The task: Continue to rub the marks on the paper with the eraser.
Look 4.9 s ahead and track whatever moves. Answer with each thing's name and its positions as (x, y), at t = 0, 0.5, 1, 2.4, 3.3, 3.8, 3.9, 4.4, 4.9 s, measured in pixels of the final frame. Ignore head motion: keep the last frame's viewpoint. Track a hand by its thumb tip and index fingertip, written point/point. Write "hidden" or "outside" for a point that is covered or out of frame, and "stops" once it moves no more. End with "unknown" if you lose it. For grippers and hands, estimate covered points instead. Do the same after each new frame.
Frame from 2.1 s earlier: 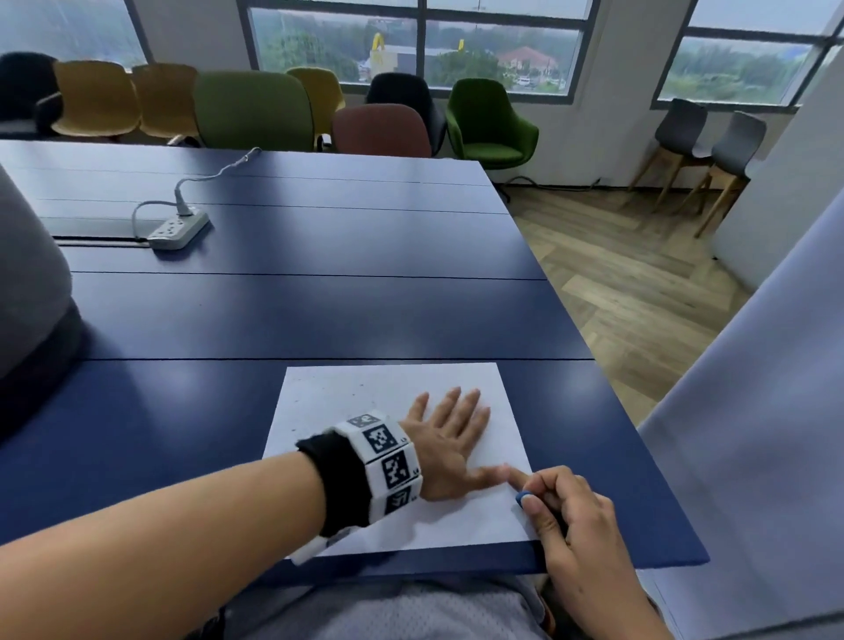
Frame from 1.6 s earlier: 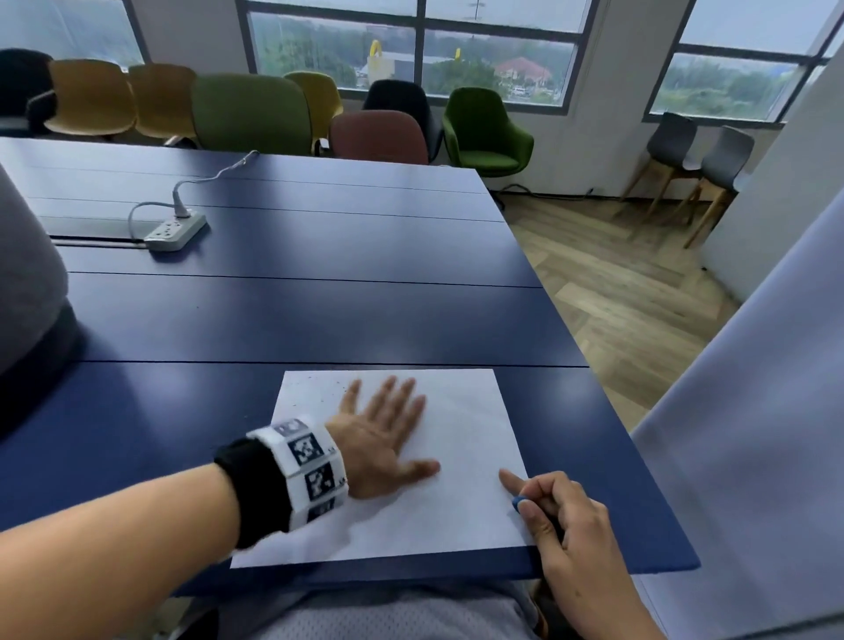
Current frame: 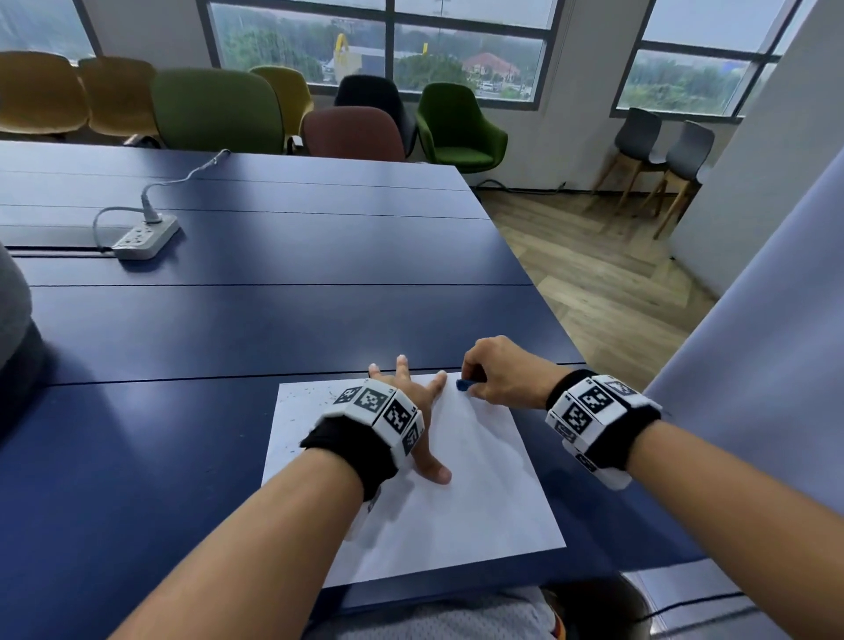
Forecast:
blue eraser: (466, 384) (465, 399) (463, 407) (480, 471) (470, 447) (471, 396) (476, 416) (476, 425) (476, 391)
right hand: (466, 387)/(470, 388) (469, 407)/(474, 402) (469, 418)/(471, 413) (485, 482)/(478, 474) (476, 462)/(477, 456) (472, 406)/(479, 401) (482, 427)/(482, 419) (479, 435)/(486, 424) (479, 401)/(486, 395)

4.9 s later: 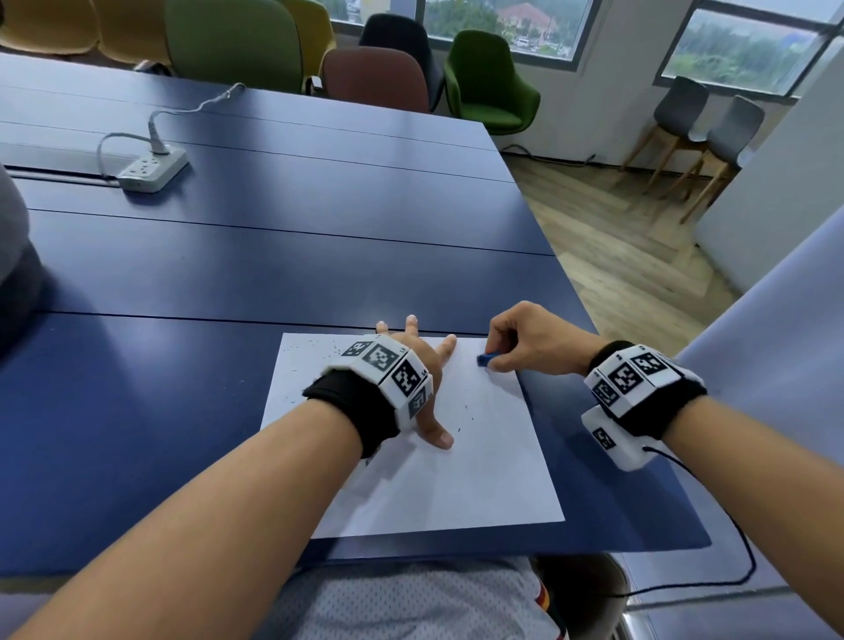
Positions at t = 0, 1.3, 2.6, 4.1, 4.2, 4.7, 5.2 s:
blue eraser: (487, 359) (509, 437) (483, 418) (499, 377) (502, 363) (509, 448) (499, 422)
left hand: (447, 448)/(451, 330) (447, 449)/(450, 331) (446, 450)/(450, 332) (447, 448)/(467, 340) stops
right hand: (489, 369)/(497, 364) (520, 447)/(516, 440) (490, 429)/(492, 422) (503, 380)/(512, 378) (508, 368)/(517, 367) (518, 451)/(521, 445) (510, 429)/(511, 424)

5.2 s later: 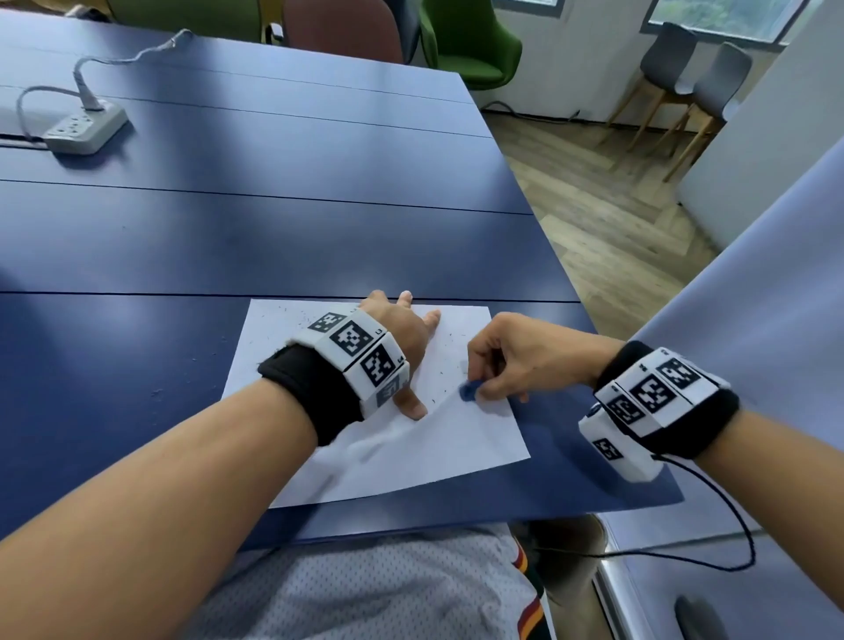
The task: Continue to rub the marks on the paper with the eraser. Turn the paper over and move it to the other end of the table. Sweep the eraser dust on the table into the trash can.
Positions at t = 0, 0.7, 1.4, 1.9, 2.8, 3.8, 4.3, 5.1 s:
white sheet of paper: (372, 400) (374, 399) (356, 407) (351, 393) (321, 253) (355, 188) (360, 232) (375, 240)
blue eraser: (471, 389) (458, 382) (524, 343) (524, 343) (524, 343) (516, 325) (427, 237) (435, 246)
left hand: (426, 417)/(439, 304) (422, 418)/(434, 309) (400, 431)/(394, 329) (257, 294)/(235, 246) (130, 159)/(129, 160) (246, 93)/(243, 95) (281, 173)/(277, 178) (110, 378)/(61, 329)
right hand: (483, 395)/(483, 391) (460, 390)/(469, 384) (476, 319)/(471, 295) (461, 326)/(464, 317) (496, 190)/(524, 143) (522, 334)/(536, 331) (427, 241)/(435, 240) (482, 370)/(481, 369)

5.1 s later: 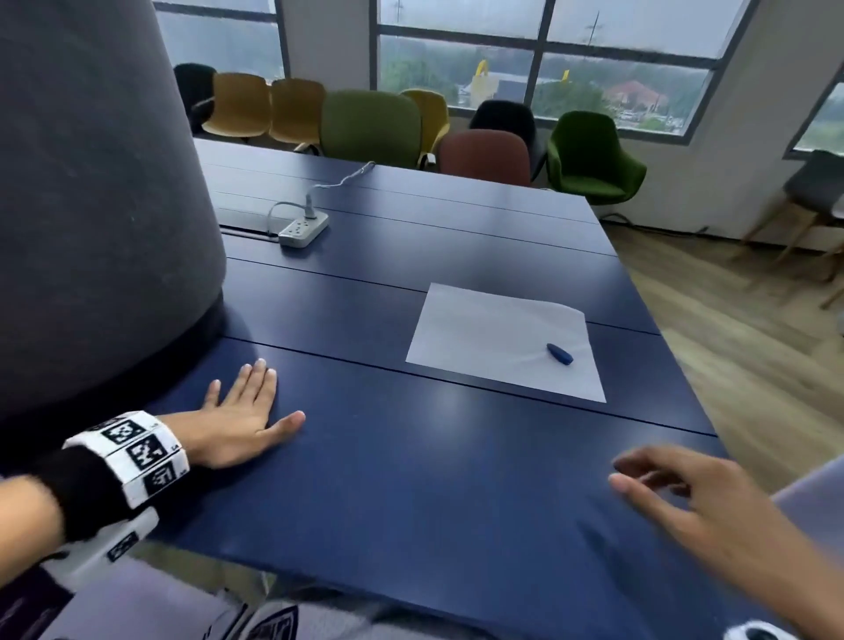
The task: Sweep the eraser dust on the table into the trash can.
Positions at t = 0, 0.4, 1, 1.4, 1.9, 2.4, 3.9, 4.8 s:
left hand: (301, 418)/(270, 372) (482, 465)/(447, 400) (320, 463)/(261, 421) (542, 483)/(491, 433) (428, 487)/(364, 429) (413, 424)/(356, 384) (443, 450)/(382, 403) (562, 543)/(450, 474)
right hand: (626, 486)/(614, 484) (595, 587)/(603, 586) (628, 581)/(611, 586) (612, 598)/(606, 601) (613, 585)/(605, 603) (631, 589)/(614, 599) (663, 590)/(635, 605) (715, 622)/(672, 626)

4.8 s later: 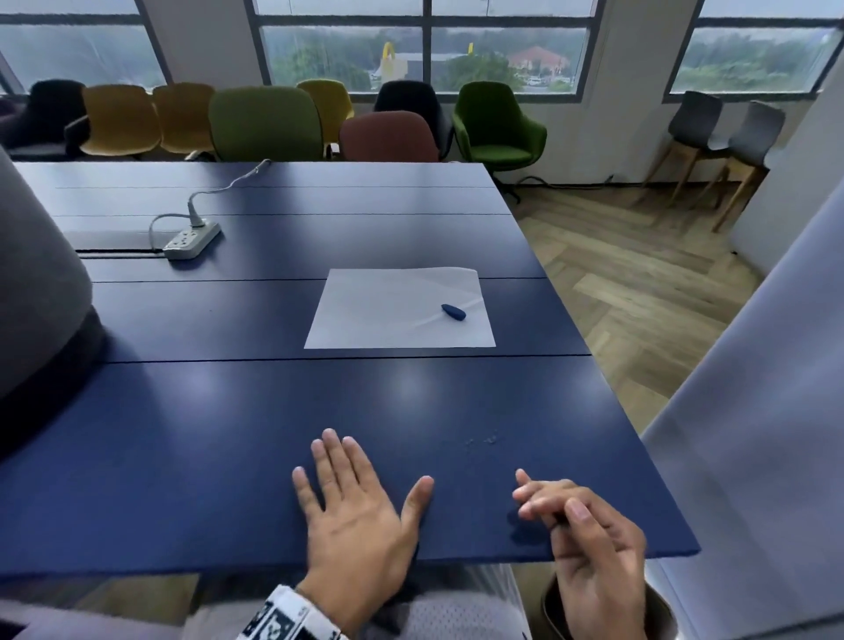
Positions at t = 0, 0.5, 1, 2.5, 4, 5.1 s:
small brown trash can: (646, 614) (646, 614) (646, 614) (646, 614) (645, 613) (667, 594)
left hand: (426, 472)/(350, 442) (544, 375)/(494, 369) (626, 455)/(541, 409) (538, 347)/(516, 348) (569, 531)/(567, 396) (581, 528)/(581, 398)
right hand: (569, 505)/(530, 517) (662, 545)/(616, 565) (548, 553)/(533, 579) (448, 519)/(478, 442) (656, 576)/(669, 562) (643, 566)/(657, 561)

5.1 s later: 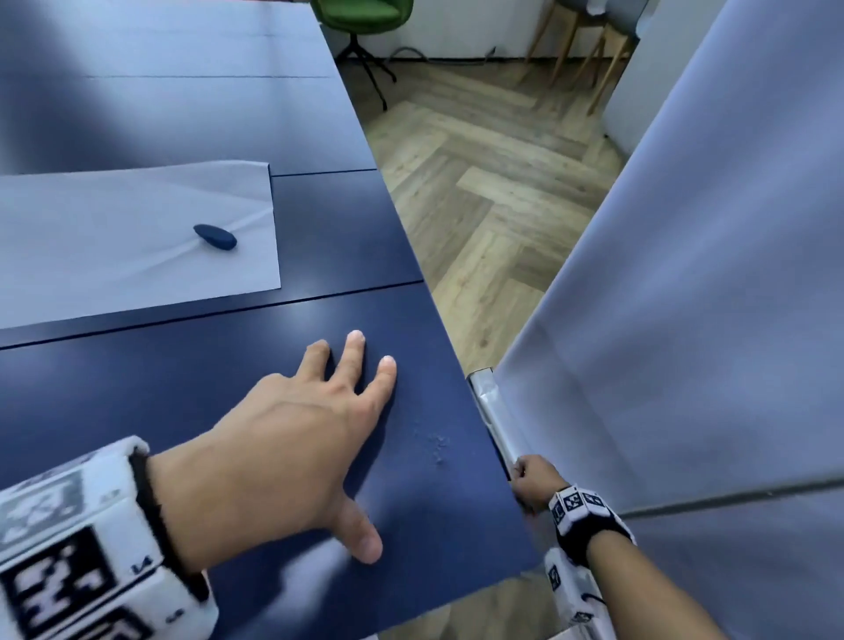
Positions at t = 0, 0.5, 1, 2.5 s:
small brown trash can: (527, 515) (568, 481) (570, 489) (571, 494)
left hand: (379, 569)/(396, 355) (354, 541)/(299, 368) (639, 528)/(508, 369) (661, 538)/(558, 457)
right hand: (506, 492)/(519, 485) (615, 444)/(644, 449) (639, 460)/(690, 479) (601, 488)/(658, 519)

